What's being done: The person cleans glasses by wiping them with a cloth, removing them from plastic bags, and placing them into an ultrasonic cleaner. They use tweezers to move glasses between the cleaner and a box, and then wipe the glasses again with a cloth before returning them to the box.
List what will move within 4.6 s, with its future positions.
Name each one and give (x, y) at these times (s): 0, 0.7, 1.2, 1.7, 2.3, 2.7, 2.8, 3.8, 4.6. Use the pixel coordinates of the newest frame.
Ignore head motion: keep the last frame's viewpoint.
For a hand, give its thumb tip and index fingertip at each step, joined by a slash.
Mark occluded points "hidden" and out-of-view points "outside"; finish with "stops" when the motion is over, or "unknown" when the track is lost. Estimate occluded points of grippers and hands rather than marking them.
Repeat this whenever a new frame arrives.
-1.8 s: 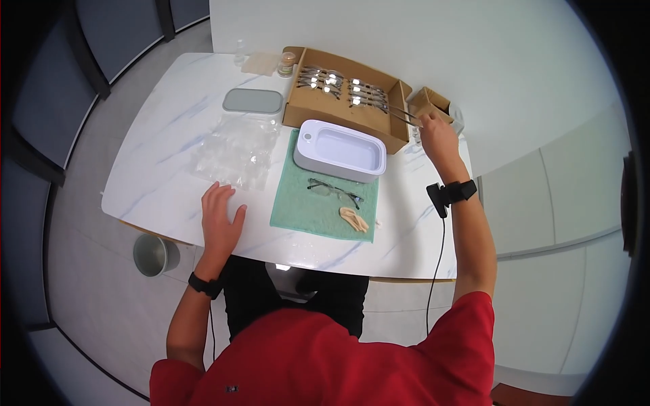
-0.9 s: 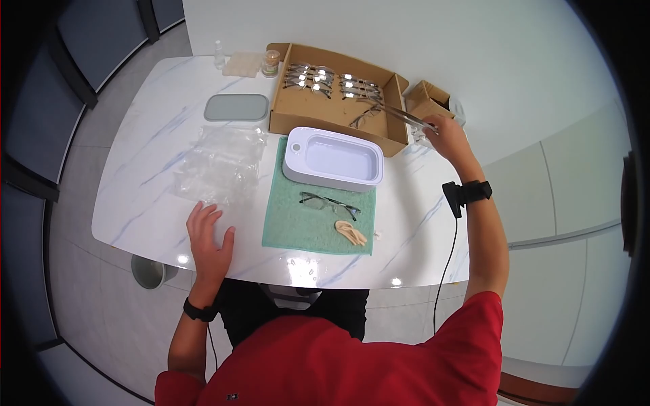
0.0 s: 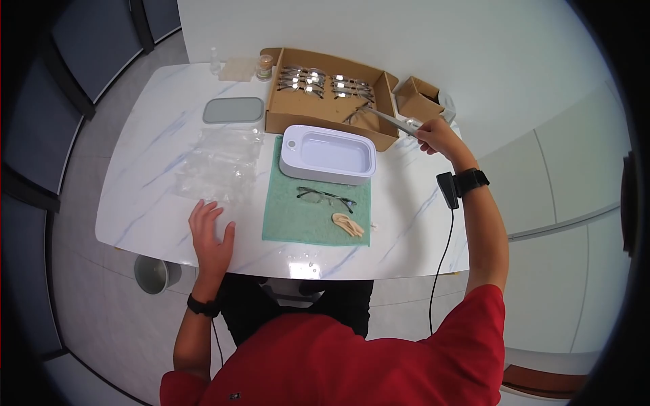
long metal tweezers: (396, 123) (399, 117) (400, 111) (427, 121) (383, 164) (467, 149) (444, 177) (397, 181) (397, 184)
thin dark-framed glasses: (359, 112) (357, 111) (354, 105) (365, 96) (332, 155) stops
right hand: (419, 133)/(418, 139) (428, 120)/(427, 118) (427, 120)/(426, 116) (463, 154)/(462, 144) (422, 183)/(423, 173) (470, 200)/(475, 192) (446, 213)/(452, 206) (406, 212)/(409, 211) (408, 212)/(408, 212)

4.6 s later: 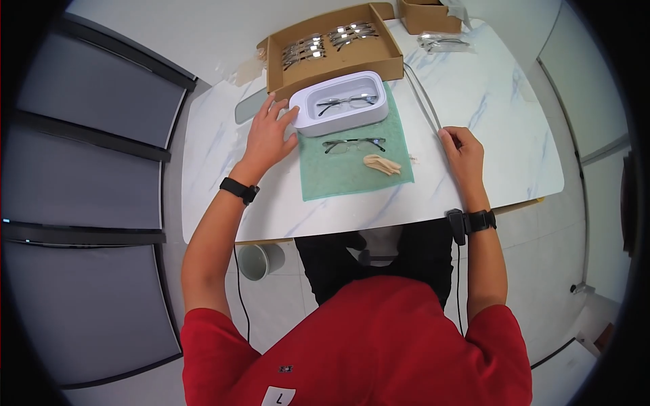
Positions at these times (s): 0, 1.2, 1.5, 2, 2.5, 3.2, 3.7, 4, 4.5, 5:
thin dark-framed glasses: (354, 144) (357, 143) (353, 149) (352, 155) (355, 144) (330, 152) (332, 168) (338, 187) (342, 190) (353, 181)
small beige wiping cloth: (382, 164) (382, 164) (373, 160) (342, 159) (341, 160) (372, 142) (366, 149) (372, 153) stops
left hand: (291, 135)/(296, 109) (331, 152)/(332, 141) (333, 167)/(330, 155) (333, 179)/(330, 170) (328, 174)/(327, 169) (306, 182)/(312, 179) (305, 194)/(302, 185) (308, 198)/(307, 190) (306, 196)/(307, 187) (273, 173)/(265, 176)
right hand: (443, 132)/(446, 132) (398, 171)/(398, 160) (385, 168)/(381, 159) (362, 170)/(348, 157) (361, 172)/(351, 160) (380, 156)/(378, 146) (365, 163)/(363, 148) (365, 183)/(362, 175) (367, 190)/(366, 186) (380, 187)/(380, 185)

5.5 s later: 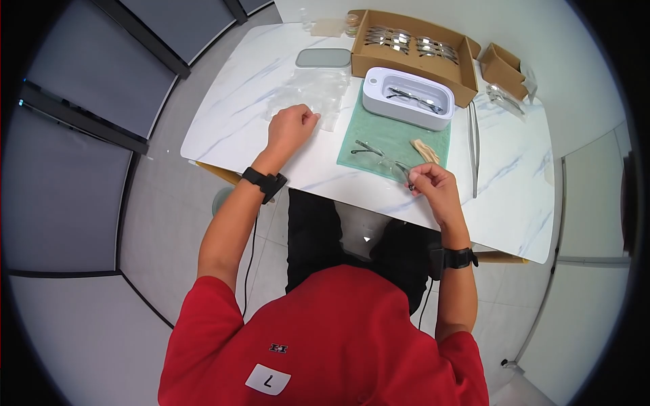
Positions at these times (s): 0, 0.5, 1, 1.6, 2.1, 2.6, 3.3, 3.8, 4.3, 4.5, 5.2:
thin dark-framed glasses: (383, 161) (387, 158) (346, 126) (328, 124) (333, 131) (357, 138) (355, 156) (365, 164) stops
small clear plastic bag: hidden (317, 109) (295, 104) (302, 115) (316, 126) (327, 136) (356, 153) (365, 160) stops
left hand: (317, 117)/(307, 120) (318, 109)/(311, 110) (310, 120)/(306, 118) (325, 131)/(321, 131) (328, 136)/(323, 135) (357, 153)/(353, 146) (351, 155)/(347, 153) (361, 168)/(362, 155) (363, 174)/(363, 159) stops
right hand: (412, 174)/(410, 174) (417, 173)/(415, 173) (373, 140)/(374, 138) (346, 134)/(345, 131) (346, 140)/(347, 136) (360, 140)/(360, 136) (386, 125)/(376, 125) (386, 131)/(377, 134) (386, 130)/(379, 137) (386, 131)/(382, 139) (387, 134)/(385, 147)

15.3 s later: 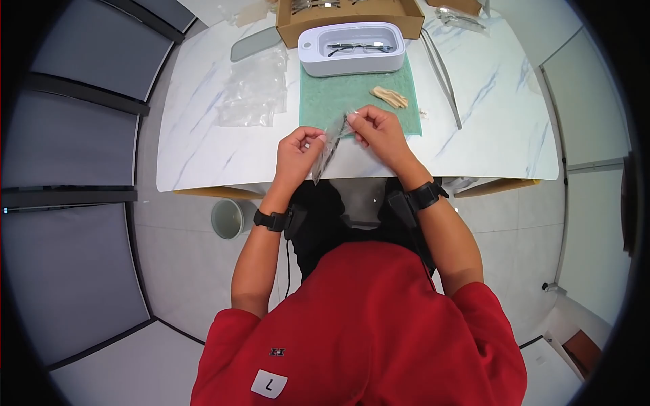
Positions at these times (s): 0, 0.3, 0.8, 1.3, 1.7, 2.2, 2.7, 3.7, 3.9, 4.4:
thin dark-framed glasses: (330, 146) (330, 147) (331, 146) (330, 144) (331, 141) (328, 141) (327, 140) (329, 124) stops
small clear plastic bag: (330, 144) (330, 145) (331, 144) (330, 142) (330, 139) (327, 140) (326, 138) (329, 121) stops
right hand: (349, 118)/(350, 125) (349, 118)/(350, 125) (348, 119)/(349, 125) (338, 128)/(343, 124) (340, 126)/(346, 122) (341, 116)/(340, 117) (334, 116)/(338, 117) (343, 100)/(343, 102) stops

